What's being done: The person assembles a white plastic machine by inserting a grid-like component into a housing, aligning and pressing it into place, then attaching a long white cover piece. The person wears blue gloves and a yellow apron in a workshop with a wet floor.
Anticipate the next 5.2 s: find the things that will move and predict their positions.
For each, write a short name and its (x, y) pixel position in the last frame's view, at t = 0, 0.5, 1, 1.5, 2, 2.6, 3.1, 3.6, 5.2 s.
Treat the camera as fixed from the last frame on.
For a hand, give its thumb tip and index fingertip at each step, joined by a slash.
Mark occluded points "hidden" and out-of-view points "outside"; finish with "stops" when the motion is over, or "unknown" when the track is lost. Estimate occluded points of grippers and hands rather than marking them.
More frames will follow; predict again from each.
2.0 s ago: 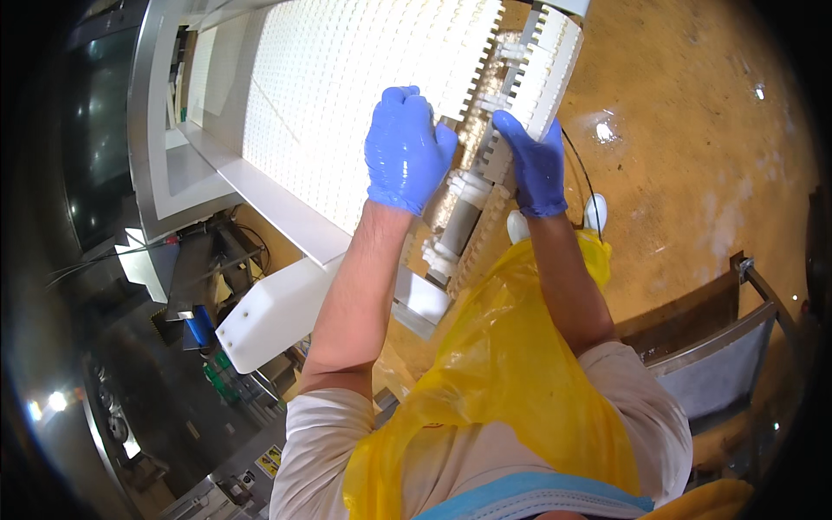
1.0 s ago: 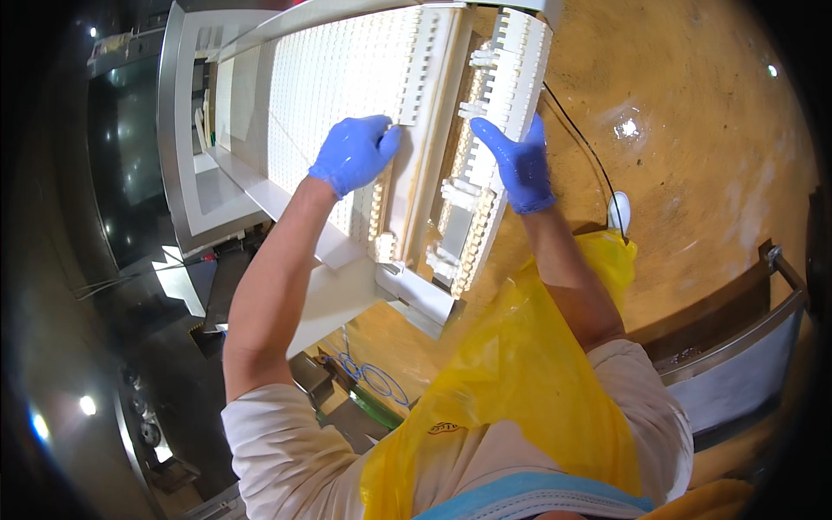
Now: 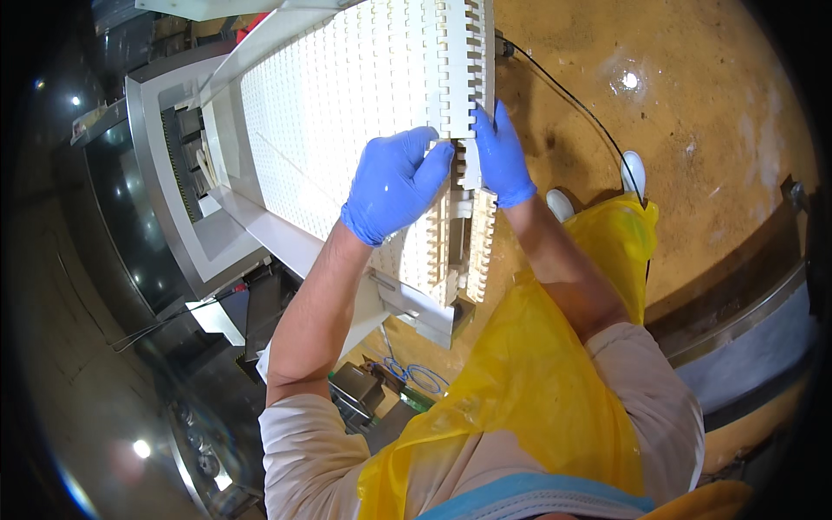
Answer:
white modular plastic conveyor belt: (370, 130) (372, 141) (373, 158) (379, 160) (384, 165) (383, 159) (378, 136) (383, 140) (398, 150)
left hand: (446, 144)/(434, 166) (446, 147)/(431, 165) (451, 139)/(436, 149) (466, 139)/(449, 145) (474, 139)/(449, 153) (469, 157)/(444, 108) (465, 153)/(466, 92) (461, 139)/(467, 95) outside
right hand: (468, 104)/(465, 92) (477, 106)/(483, 94) (466, 158)/(493, 106) (461, 172)/(497, 121) (440, 204)/(498, 126) (435, 193)/(495, 122) (428, 195)/(496, 118) (426, 193)/(494, 119) (422, 204)/(482, 125)

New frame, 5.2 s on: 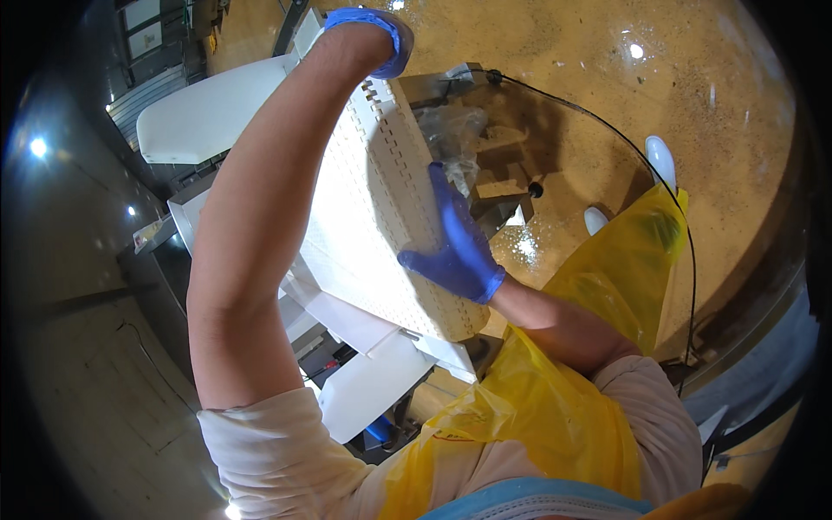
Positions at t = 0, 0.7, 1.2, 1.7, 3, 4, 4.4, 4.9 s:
white modular plastic conveyor belt: (370, 214) (377, 204) (368, 207) (367, 209) (373, 214) (369, 254) (427, 234) (422, 192)
long thin white plastic rod: hidden hidden hidden hidden hidden (327, 221) (422, 258) (594, 325)
left hand: (367, 55)/(367, 50) (389, 44)/(382, 38) (381, 37)/(370, 32) (372, 72)/(368, 63) (370, 37)/(370, 29) (342, 227)/(348, 239) (340, 325)/(345, 311) (562, 375)/(560, 364)
right hand: (400, 254)/(439, 166) (406, 247)/(440, 160) (404, 248)/(437, 161) (405, 247)/(438, 161) (407, 245)/(441, 157) (419, 243)/(447, 154) (427, 214)/(437, 141) (403, 196)/(388, 159)

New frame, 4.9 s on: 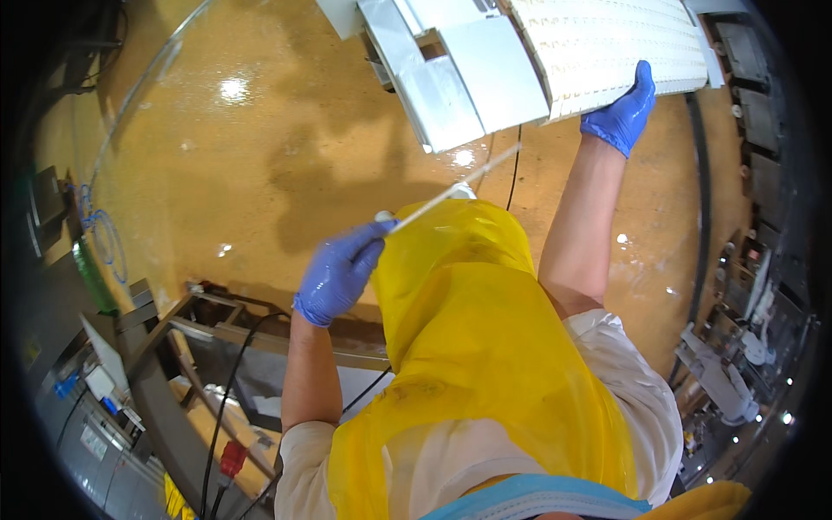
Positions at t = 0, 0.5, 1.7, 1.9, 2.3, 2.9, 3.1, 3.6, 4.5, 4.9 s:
white modular plastic conveyor belt: (598, 45) (622, 27) outside outside (582, 58) (598, 69) (598, 73) (595, 76) (599, 66) (598, 68)
long thin white plastic rod: (397, 227) (395, 201) (369, 219) (367, 218) (391, 191) (390, 177) (385, 177) (380, 170) (383, 176) (399, 176)
left hand: (380, 246)/(391, 232) (375, 223)/(391, 190) (347, 253)/(358, 227) (348, 247)/(358, 220) (371, 216)/(387, 185) (365, 200)/(388, 169) (357, 200)/(380, 169) (352, 187)/(356, 177) (514, 208)/(519, 187) (498, 141)/(507, 123)
right hand: (643, 62)/(638, 42) (653, 55)/(631, 25) (606, 39)/(627, 78) (588, 33)/(624, 80) (639, 57)/(640, 37) (627, 54)/(611, 36) (629, 51)/(612, 33) (649, 68)/(648, 46) (623, 40)/(608, 26) (621, 48)/(625, 40)

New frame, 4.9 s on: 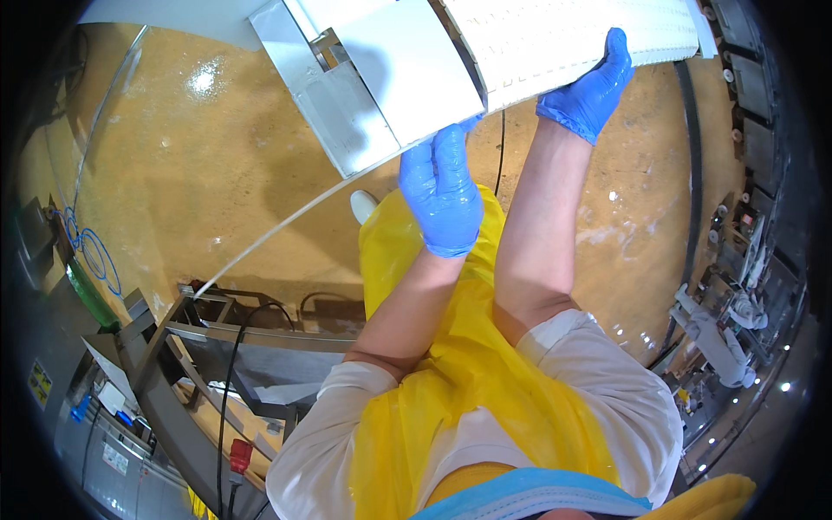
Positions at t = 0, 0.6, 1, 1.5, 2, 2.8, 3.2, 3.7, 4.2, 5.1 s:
white modular plastic conveyor belt: (566, 39) (569, 35) (558, 33) (553, 35) (555, 31) (562, 18) (558, 13) (560, 18) (564, 21) outside
long thin white plastic rod: (338, 187) (340, 197) (344, 197) (338, 199) (326, 195) (321, 190) (339, 193) (335, 188) (327, 198) (309, 225)
left hand: (446, 134)/(454, 112) (452, 131)/(461, 113) (461, 144)/(451, 109) (458, 137)/(445, 96) (453, 120)/(440, 93) (453, 114)/(455, 105) (462, 115)/(461, 99) (465, 119)/(473, 108) (471, 121)/(462, 99) (498, 96)/(490, 96)
right hand: (592, 16)/(599, 5) (613, 39)/(614, 15) (621, 36)/(605, 6) (615, 37)/(604, 14) (613, 31)/(612, 12) (611, 38)/(603, 12) (613, 36)/(602, 9) (615, 37)/(607, 10) (617, 38)/(605, 9) (605, 26)/(581, 8)

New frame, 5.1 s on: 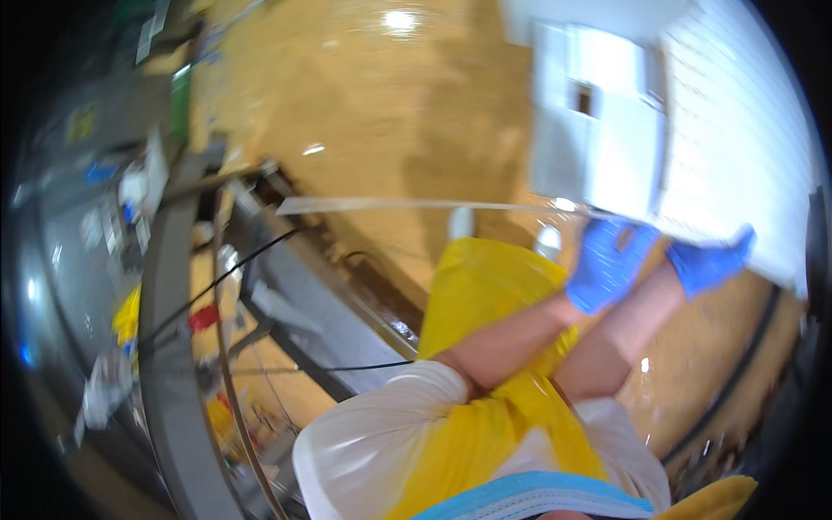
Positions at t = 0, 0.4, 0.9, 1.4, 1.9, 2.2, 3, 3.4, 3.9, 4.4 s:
white modular plastic conveyor belt: (734, 149) (730, 167) (736, 174) (721, 220) (719, 210) (719, 208) (724, 201) (698, 183) (761, 125) (760, 127)
long thin white plastic rod: (468, 204) (468, 180) (470, 184) (495, 193) (510, 198) (521, 201) (505, 203) (525, 187) stops
left hand: (653, 227)/(647, 222) (638, 223)/(643, 204) (645, 238)/(646, 226) (625, 220)/(624, 213) (616, 225)/(622, 203) (617, 228)/(621, 196) (623, 231)/(626, 214) (542, 372)/(596, 359) (757, 315)/(773, 290) unknown
right hand: (747, 231)/(740, 205) (753, 233)/(745, 209) (758, 248)/(750, 221) (745, 240)/(758, 224) (748, 245)/(754, 221) (748, 246)/(753, 221) (749, 245)/(751, 212) (735, 235)/(745, 247) (721, 215)/(729, 233) (733, 221)/(735, 243)

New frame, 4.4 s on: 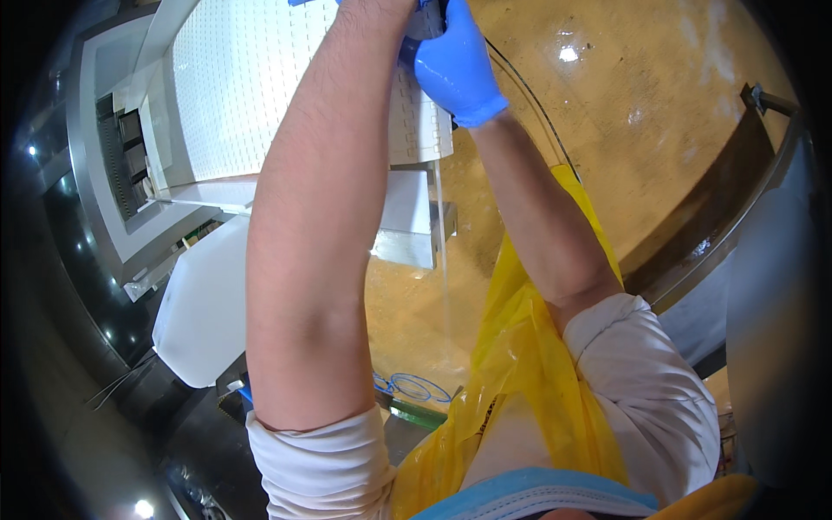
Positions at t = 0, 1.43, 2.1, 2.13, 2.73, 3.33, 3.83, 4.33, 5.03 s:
white modular plastic conveyor belt: (273, 84) (387, 76) stops
long thin white plastic rod: (443, 253) (443, 244) (436, 256) (435, 256) (439, 241) (430, 243) (444, 242) (450, 255) (440, 232)
right hand: (384, 30)/outside (440, 179)/(434, 180) (437, 153)/(426, 163) (438, 153)/(428, 163) (434, 187)/(433, 195) (429, 175)/(429, 184) (435, 183)/(435, 186) (439, 183)/(433, 193) (431, 164)/(423, 176)

